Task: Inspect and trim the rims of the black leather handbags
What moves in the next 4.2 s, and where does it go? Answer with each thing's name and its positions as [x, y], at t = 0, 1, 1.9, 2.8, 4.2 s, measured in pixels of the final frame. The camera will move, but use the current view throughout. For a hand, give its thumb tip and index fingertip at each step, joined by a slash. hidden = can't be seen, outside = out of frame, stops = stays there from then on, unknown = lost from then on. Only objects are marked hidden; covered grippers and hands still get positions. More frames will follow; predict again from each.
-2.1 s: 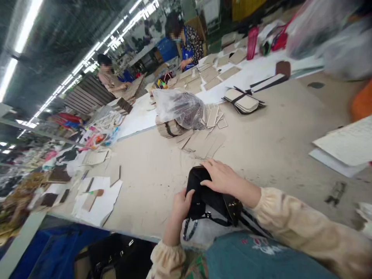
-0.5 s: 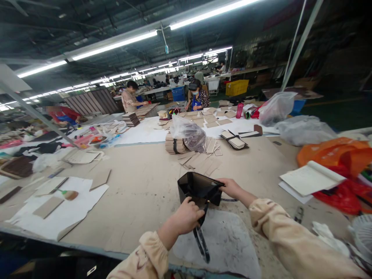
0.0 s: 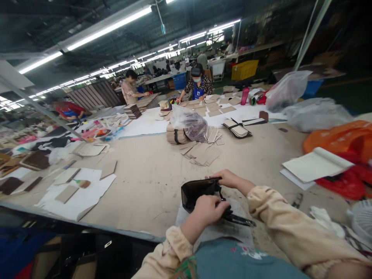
left hand: [228, 204]/[220, 207] [200, 183]/[199, 185] [199, 180]/[200, 182] [203, 182]/[203, 183] [205, 179]/[203, 181]
right hand: [219, 182]/[208, 181] [220, 182]/[210, 177] [212, 180]/[210, 178] [214, 183]/[212, 180] [210, 177]/[212, 179]

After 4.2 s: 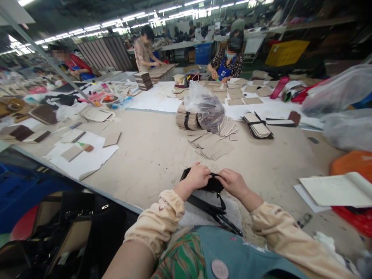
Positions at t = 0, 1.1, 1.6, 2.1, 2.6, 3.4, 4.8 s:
black leather handbag: [205, 188] [206, 194] [206, 192] [207, 191] [207, 190] [211, 182] [211, 183]
left hand: [211, 178]/[208, 178] [210, 175]/[209, 176] [211, 172]/[210, 173] [212, 171]/[210, 171] [213, 170]/[211, 170] [213, 160]/[213, 158] [217, 163]/[216, 162]
right hand: [217, 177]/[218, 179] [220, 179]/[220, 179] [221, 176]/[222, 179] [217, 176]/[220, 172] [220, 173]/[219, 175] [224, 164]/[224, 164] [223, 168]/[223, 172]

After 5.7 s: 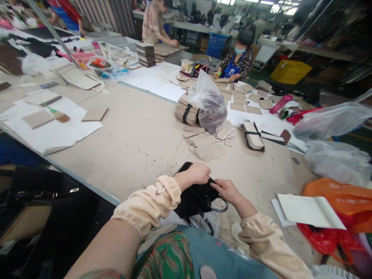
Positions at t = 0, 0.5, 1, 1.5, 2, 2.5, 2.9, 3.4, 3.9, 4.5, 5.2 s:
black leather handbag: [195, 196] [199, 205] [198, 212] [200, 210] [200, 210] [202, 209] [202, 205] [202, 202] stops
left hand: [209, 178]/[206, 176] [211, 195]/[208, 195] [207, 199]/[205, 199] [207, 194]/[204, 194] [208, 194]/[206, 193] [208, 193]/[206, 192] [199, 187]/[197, 186] [202, 180]/[199, 179] [203, 180]/[201, 178] [200, 179]/[199, 178] [204, 178]/[202, 176]
right hand: [212, 184]/[217, 191] [219, 203]/[219, 205] [217, 209]/[217, 209] [217, 206]/[218, 210] [217, 204]/[218, 208] [212, 195]/[213, 197] [214, 193]/[217, 199] [216, 192]/[219, 198] [216, 191]/[220, 198] [204, 181]/[204, 184] [217, 189]/[220, 193]

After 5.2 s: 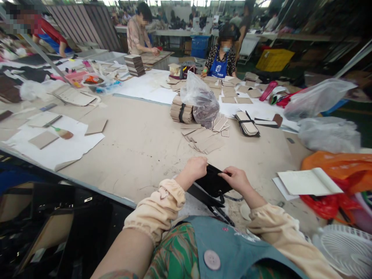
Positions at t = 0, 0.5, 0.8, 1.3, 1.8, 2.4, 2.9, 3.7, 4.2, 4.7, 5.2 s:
left hand: [207, 165]/[204, 164] [205, 167]/[203, 167] [204, 168]/[201, 169] [205, 179]/[197, 169] [198, 166]/[195, 167] [199, 164]/[195, 165] [198, 165]/[195, 165] [192, 173]/[191, 162] [188, 171]/[199, 166] [200, 169]/[199, 171] [202, 167]/[200, 169]
right hand: [220, 173]/[223, 177] [213, 172]/[214, 174] [208, 169]/[210, 174] [209, 168]/[212, 174] [210, 171]/[213, 176] [210, 172]/[212, 177] [206, 172]/[208, 173] [201, 168]/[204, 172] [207, 168]/[210, 171] stops

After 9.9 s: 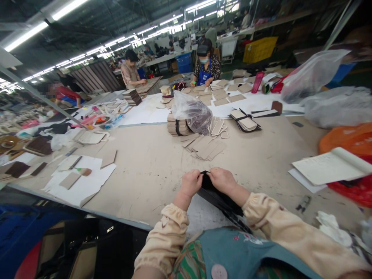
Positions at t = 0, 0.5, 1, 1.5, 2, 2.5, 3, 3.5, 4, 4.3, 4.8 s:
black leather handbag: [217, 196] [217, 196] [216, 196] [215, 195] [213, 194] [213, 194] [210, 202] [202, 233] [203, 228] [201, 226] [206, 246]
left hand: [201, 175]/[200, 179] [201, 175]/[200, 178] [200, 175]/[199, 178] [201, 178]/[199, 176] [196, 180]/[196, 175] [196, 178]/[194, 178] [190, 180]/[187, 184] [187, 195]/[183, 197] [186, 195]/[184, 197] [187, 193]/[185, 194] [188, 212]/[185, 209]
right hand: [208, 173]/[212, 176] [208, 173]/[212, 176] [206, 173]/[204, 172] [207, 173]/[206, 174] [206, 171]/[207, 173] [207, 170]/[208, 172] [209, 176]/[207, 175] [205, 195]/[205, 197] [205, 194]/[207, 196] [205, 193]/[207, 194] [208, 212]/[211, 210]

